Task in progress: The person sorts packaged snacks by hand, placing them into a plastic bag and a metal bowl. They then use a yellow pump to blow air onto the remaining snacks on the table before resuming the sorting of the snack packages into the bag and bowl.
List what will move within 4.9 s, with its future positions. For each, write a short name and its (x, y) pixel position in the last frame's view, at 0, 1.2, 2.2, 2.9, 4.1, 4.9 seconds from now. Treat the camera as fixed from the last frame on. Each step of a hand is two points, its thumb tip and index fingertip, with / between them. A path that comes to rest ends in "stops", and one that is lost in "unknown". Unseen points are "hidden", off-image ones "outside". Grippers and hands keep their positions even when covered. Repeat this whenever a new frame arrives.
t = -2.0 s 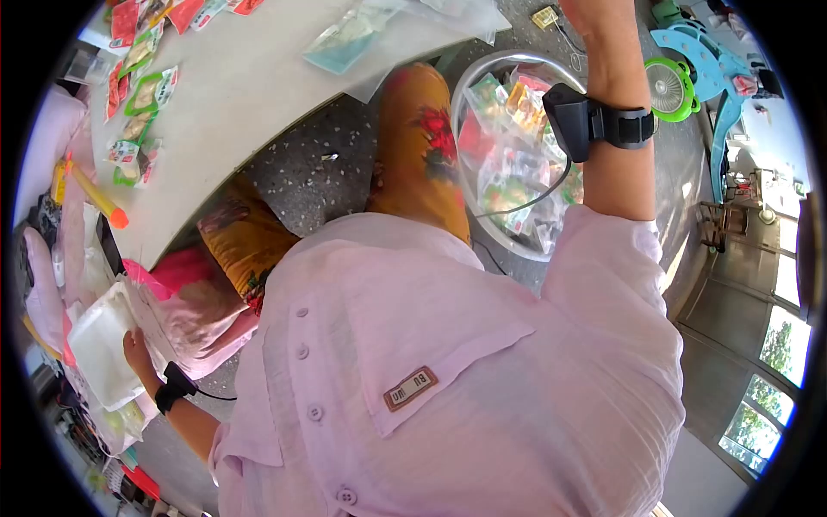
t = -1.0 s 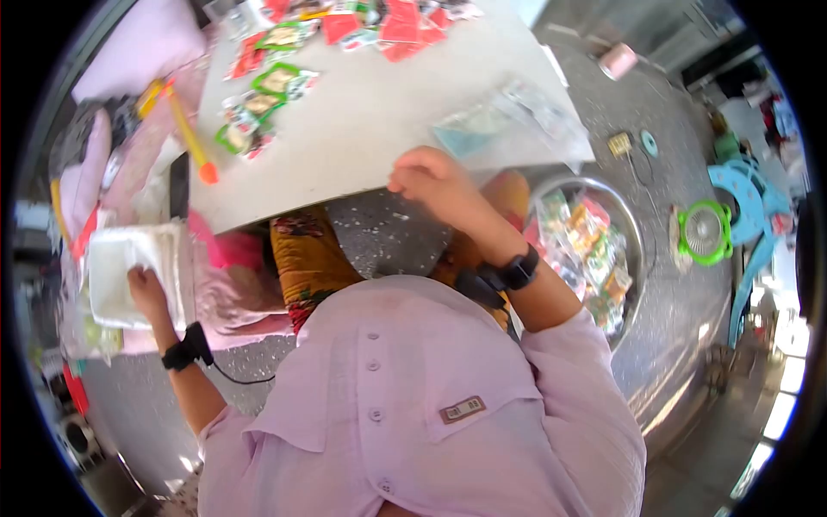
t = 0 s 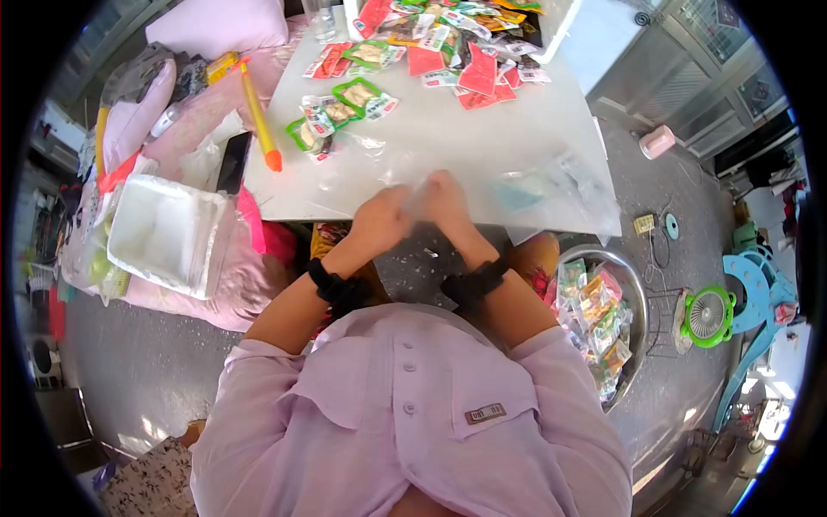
clear plastic bag: (394, 178) (393, 191) (389, 198) (386, 190) (396, 185) (371, 180)
light green snack packet: (310, 136) (310, 136) (305, 131) (314, 134) (313, 150) (397, 179)
dark green snack packet: (331, 111) (409, 113) stops
left hand: (403, 212)/(405, 186) (393, 136)/(391, 124) (347, 156)/(337, 131) (331, 164)/(329, 153) (286, 134)/(285, 130) (442, 207)/(445, 187)
right hand: (429, 183)/(430, 177) (445, 180)/(447, 170) (436, 184)/(438, 178) (438, 179)/(440, 170) (443, 171)/(455, 159) (440, 197)/(439, 186)

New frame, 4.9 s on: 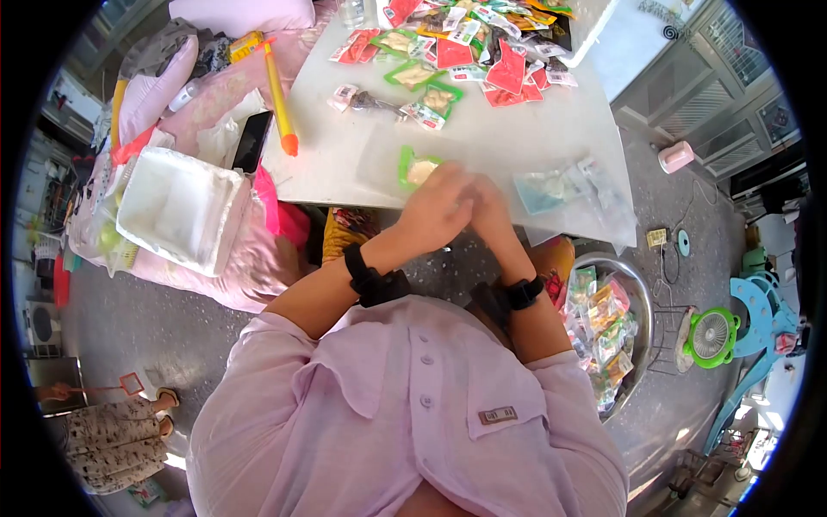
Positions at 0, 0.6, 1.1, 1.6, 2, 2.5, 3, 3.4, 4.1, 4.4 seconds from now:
clear plastic bag: (394, 168) (405, 160) (417, 165) (417, 167) (422, 173) (420, 173) (429, 179) (425, 171) (423, 176) (451, 194)
light green snack packet: (421, 169) (494, 160) (512, 185) (500, 191) (456, 181) (420, 175) stops
light green snack packet: (413, 75) (413, 75) (413, 75) (413, 75) (413, 75) (413, 75) (413, 75) (416, 74) (430, 73) (443, 179)
left hand: (466, 201)/(471, 181) (431, 181)/(425, 169) (460, 185)/(455, 184) (460, 187)/(456, 187) (468, 198)/(465, 194) (471, 201)/(466, 200) (434, 123)/(433, 114) (413, 91)/(406, 81) (410, 83)/(406, 82) (429, 148)/(435, 137)
right hand: (464, 190)/(462, 180) (524, 177)/(522, 169) (543, 196)/(537, 189) (530, 199)/(526, 197) (489, 194)/(483, 186) (469, 192)/(468, 194) (486, 185)/(490, 175) (482, 188)/(484, 176) (483, 187)/(487, 178) (516, 176)/(500, 173)

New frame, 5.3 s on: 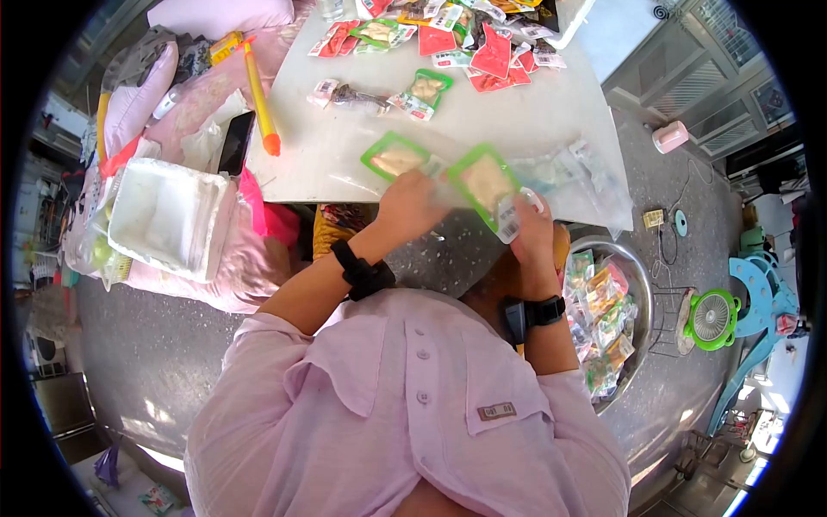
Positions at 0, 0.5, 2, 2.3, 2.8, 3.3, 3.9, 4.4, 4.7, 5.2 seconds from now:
clear plastic bag: (406, 164) (407, 167) (405, 165) (405, 166) (405, 156) (391, 165) (389, 169) (387, 165) (394, 169) (407, 178)
light green snack packet: (398, 158) (402, 159) (385, 152) (384, 153) (386, 143) (377, 146) (381, 145) (382, 144) (372, 141) (396, 150)
light green snack packet: (491, 189) hidden (442, 164) (442, 165) (444, 155) (412, 174) (395, 179) (382, 179) (370, 167) (393, 184)
left hand: (441, 207)/(432, 189) (433, 195)/(430, 194) (405, 194)/(407, 183) (410, 197)/(411, 186) (407, 188)/(407, 186) (417, 216)/(418, 204) (442, 236)/(443, 204) (435, 217)/(446, 203) (430, 167)/(434, 156) (445, 71)/(446, 63)

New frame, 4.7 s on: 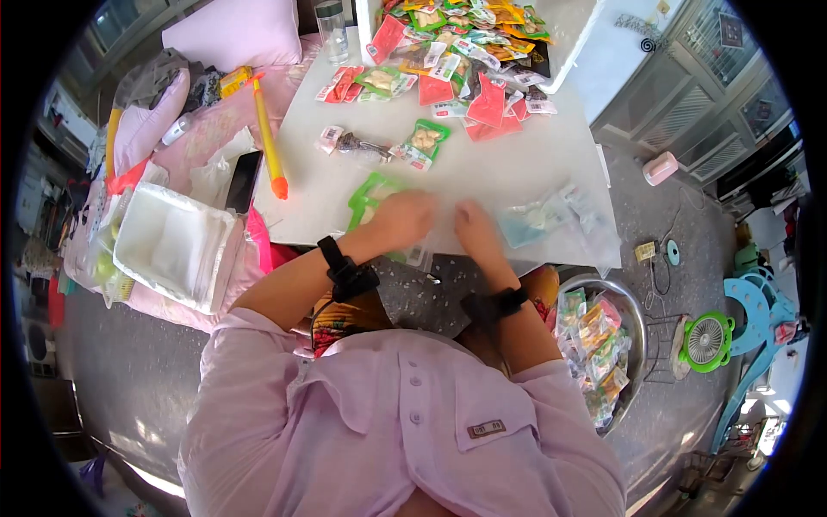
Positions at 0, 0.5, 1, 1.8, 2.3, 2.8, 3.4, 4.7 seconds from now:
light green snack packet: (375, 190) (396, 199) (396, 199) (396, 199) (387, 195) (394, 195) (383, 190) hidden
light green snack packet: (372, 215) (393, 232) (393, 232) (393, 232) (372, 224) (373, 224) (366, 224) hidden
light green snack packet: (452, 72) (452, 72) (454, 70) (432, 152) (480, 238) (480, 250) (431, 225) (410, 225)
left hand: (428, 218)/(432, 207) (443, 122)/(444, 114) (450, 109)/(448, 107) (390, 129)/(403, 125) (432, 235)/(429, 222) (431, 245)/(424, 243) (430, 253)/(431, 243) (414, 264)/(418, 258)
right hand: (458, 214)/(457, 212) (454, 222)/(456, 214) (453, 222)/(455, 213) (468, 215)/(467, 211) (513, 241)/(505, 232) (509, 245)/(501, 241) (457, 222)/(450, 221) (460, 226)/(457, 219)

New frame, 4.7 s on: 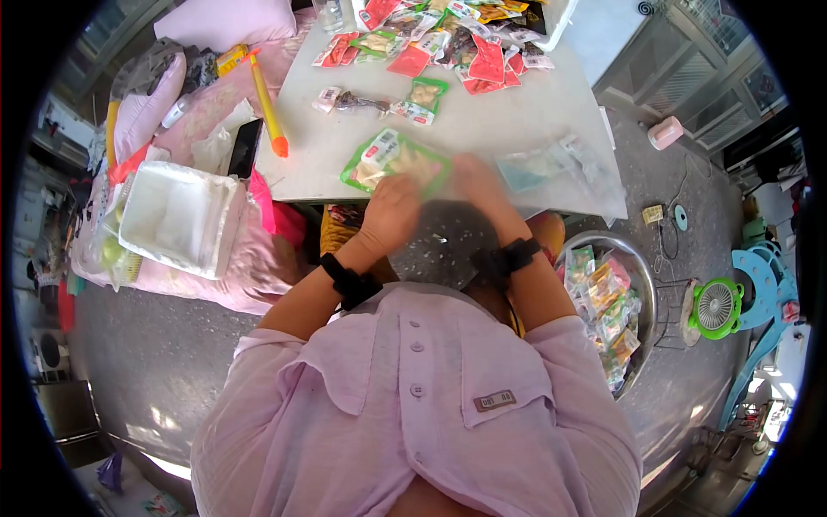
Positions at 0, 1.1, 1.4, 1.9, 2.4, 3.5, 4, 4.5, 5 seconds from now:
clear plastic bag: (398, 168) (482, 241) (605, 269) (617, 311) (587, 268) hidden hidden hidden hidden
light green snack packet: (407, 162) (507, 248) (604, 270) hidden hidden hidden hidden hidden hidden
yellow pump with orange ends: (267, 106) (267, 106) (267, 106) (267, 106) (267, 106) (307, 123) (365, 103) (389, 104) (412, 155)
red and white snack packet: (337, 50) (337, 50) (337, 50) (337, 50) (337, 50) (337, 50) (337, 50) (337, 50) (331, 104)
green snack packet with white label: (377, 45) (377, 45) (377, 45) (377, 45) (377, 45) (377, 45) (377, 45) (377, 45) (367, 60)
left hand: (415, 207)/(418, 199) (437, 214)/(443, 206) (414, 246)/(414, 243) (395, 275)/(393, 270) (370, 228)/(370, 223) (363, 190)/(359, 182) (373, 202)/(369, 188) (304, 160)/(298, 155) (303, 158)/(299, 156)
right hand: (460, 171)/(456, 164) (538, 254)/(538, 250) (633, 283)/(632, 280) (643, 310)/(641, 312) (599, 239)/(599, 237) (397, 189)/(399, 176) (392, 179)/(400, 154) (426, 172)/(425, 149) (489, 287)/(494, 255)

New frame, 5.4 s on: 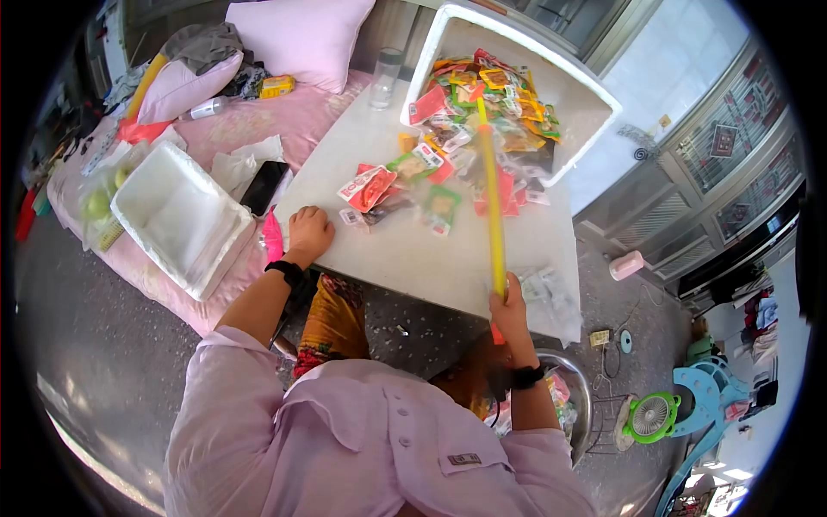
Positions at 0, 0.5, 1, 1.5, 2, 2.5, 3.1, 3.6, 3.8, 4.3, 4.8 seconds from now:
yellow pump with orange ends: (494, 207) (484, 240) (486, 209) (462, 216) (503, 185) (527, 159) (539, 214) (517, 162) (510, 189) (480, 251) (526, 157)
right hand: (494, 295)/(503, 276) (488, 326)/(499, 302) (491, 291)/(498, 271) (479, 294)/(486, 271) (507, 266)/(517, 248) (517, 204)/(524, 194) (528, 287)/(540, 270) (513, 203)/(520, 189) (503, 246)/(510, 231) (485, 344)/(494, 321) (526, 199)/(529, 189)

